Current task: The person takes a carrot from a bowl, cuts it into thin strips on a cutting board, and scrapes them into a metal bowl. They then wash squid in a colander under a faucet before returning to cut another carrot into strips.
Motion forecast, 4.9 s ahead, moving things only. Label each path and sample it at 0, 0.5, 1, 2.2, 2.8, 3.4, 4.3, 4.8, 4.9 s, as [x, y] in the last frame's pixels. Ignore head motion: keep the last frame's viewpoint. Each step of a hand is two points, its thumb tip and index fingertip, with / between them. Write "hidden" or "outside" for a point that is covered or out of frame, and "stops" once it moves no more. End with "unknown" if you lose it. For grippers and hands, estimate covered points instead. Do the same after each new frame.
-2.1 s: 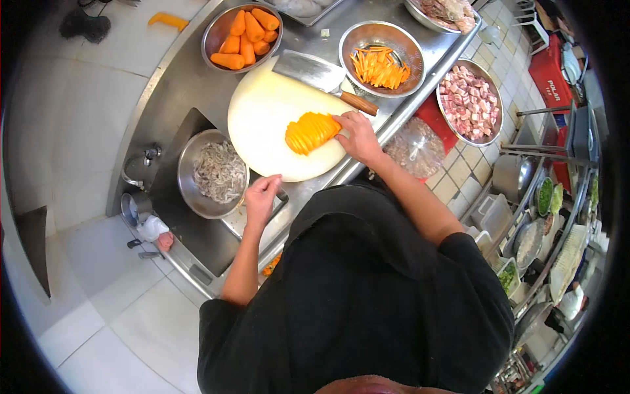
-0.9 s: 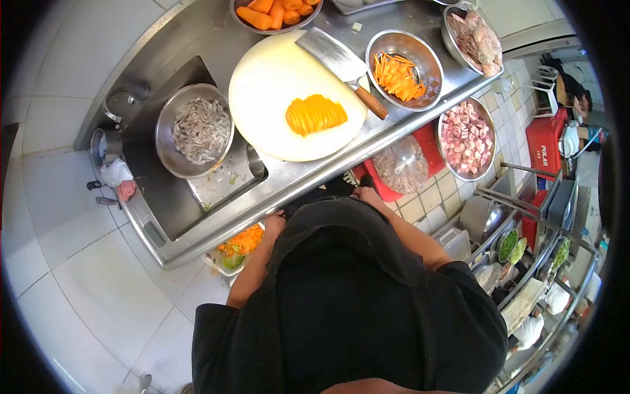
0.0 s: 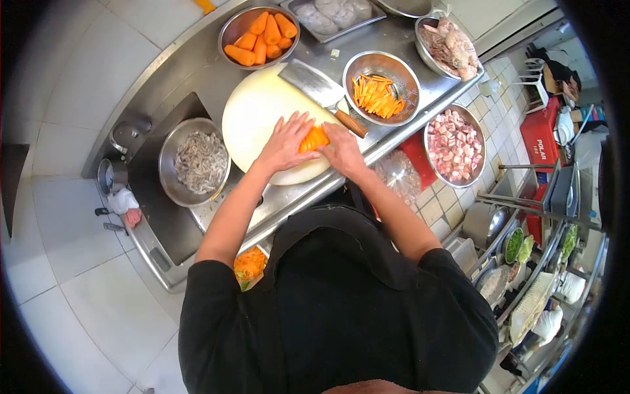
cleaver with wooden handle: [323, 92] [323, 92] [323, 92] [330, 98] [339, 135] [333, 148] [332, 147] [326, 145] [326, 144]
left hand: [317, 151]/[312, 121] [318, 155]/[312, 127] [318, 155]/[312, 127] [267, 138]/[255, 115] [286, 161]/[284, 150] [315, 153]/[316, 141] stops
right hand: [321, 146]/[323, 126] [328, 151]/[322, 134] [386, 132]/[387, 120] [355, 134]/[357, 116] [360, 177]/[355, 157] [361, 173]/[362, 176] [356, 169]/[359, 179] [349, 167]/[355, 177] [349, 167]/[355, 180]

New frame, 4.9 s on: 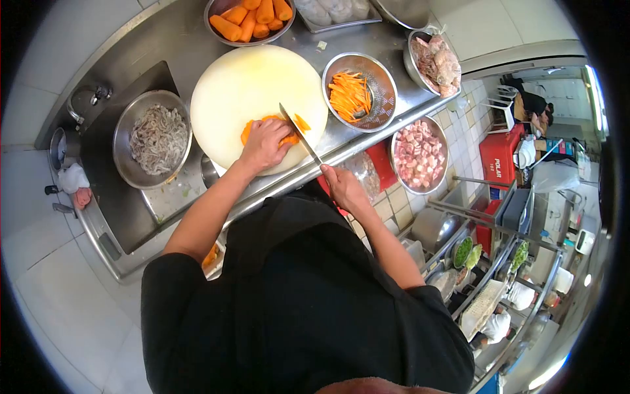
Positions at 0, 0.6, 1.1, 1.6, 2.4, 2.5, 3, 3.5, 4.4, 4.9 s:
cleaver with wooden handle: [302, 138] [305, 145] [300, 138] [297, 139] [295, 140] [295, 143] [295, 144] [290, 142] [289, 145] [289, 150]
left hand: [288, 146]/[290, 135] [283, 145]/[287, 134] [281, 144]/[286, 133] [281, 146]/[284, 135] [280, 144]/[270, 118] [280, 146]/[269, 121] [277, 148]/[277, 137] [277, 147]/[277, 135] [276, 149]/[275, 139] [268, 151]/[272, 140]
right hand: [325, 166]/[327, 178] [332, 172]/[335, 190] [325, 164]/[326, 177] [319, 166]/[321, 177] [318, 164]/[321, 184] [318, 166]/[323, 183] [320, 168]/[325, 188] [314, 165]/[316, 175] [310, 169]/[318, 184] [314, 171]/[318, 189]

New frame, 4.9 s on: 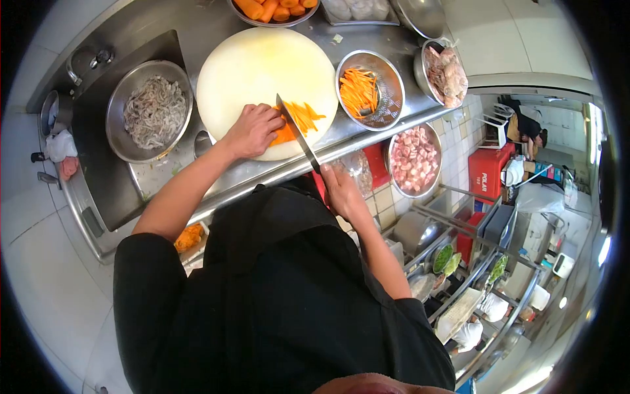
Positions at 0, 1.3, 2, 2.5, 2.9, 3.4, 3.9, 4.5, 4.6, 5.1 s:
cleaver with wooden handle: [300, 138] [290, 135] [288, 134] [286, 136] [284, 133] [286, 140] [278, 133] stops
stack of carrot slices: [278, 128] [272, 130] [271, 130] [271, 133] [270, 132] [268, 131] [264, 134] stops
left hand: [275, 136]/[281, 126] [274, 137]/[276, 127] [269, 136]/[273, 126] [269, 137]/[273, 127] [270, 136]/[274, 125] [261, 138]/[266, 128] stops
right hand: [323, 162]/[322, 180] [307, 161]/[307, 177] [306, 162]/[308, 176] [305, 166]/[305, 178] [302, 162]/[303, 174] [305, 168]/[305, 178] [297, 161]/[300, 173] [295, 162]/[298, 175] stops

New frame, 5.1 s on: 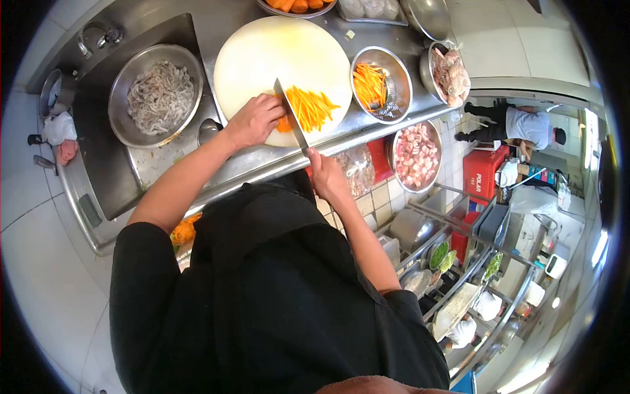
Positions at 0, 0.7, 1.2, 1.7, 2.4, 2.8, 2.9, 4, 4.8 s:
left hand: [277, 124]/[282, 115] [276, 122]/[280, 113] [263, 128]/[265, 116] [263, 121]/[267, 116] [271, 122]/[278, 114] [270, 122]/[278, 112] [270, 122]/[276, 112] [268, 122]/[275, 111] [266, 122]/[269, 115]
right hand: [313, 150]/[312, 166] [311, 150]/[311, 169] [315, 152]/[312, 178] [314, 150]/[314, 182] [314, 160]/[313, 178] [312, 155]/[310, 170] [313, 159]/[311, 173] [304, 153]/[308, 172] [304, 159]/[307, 175]

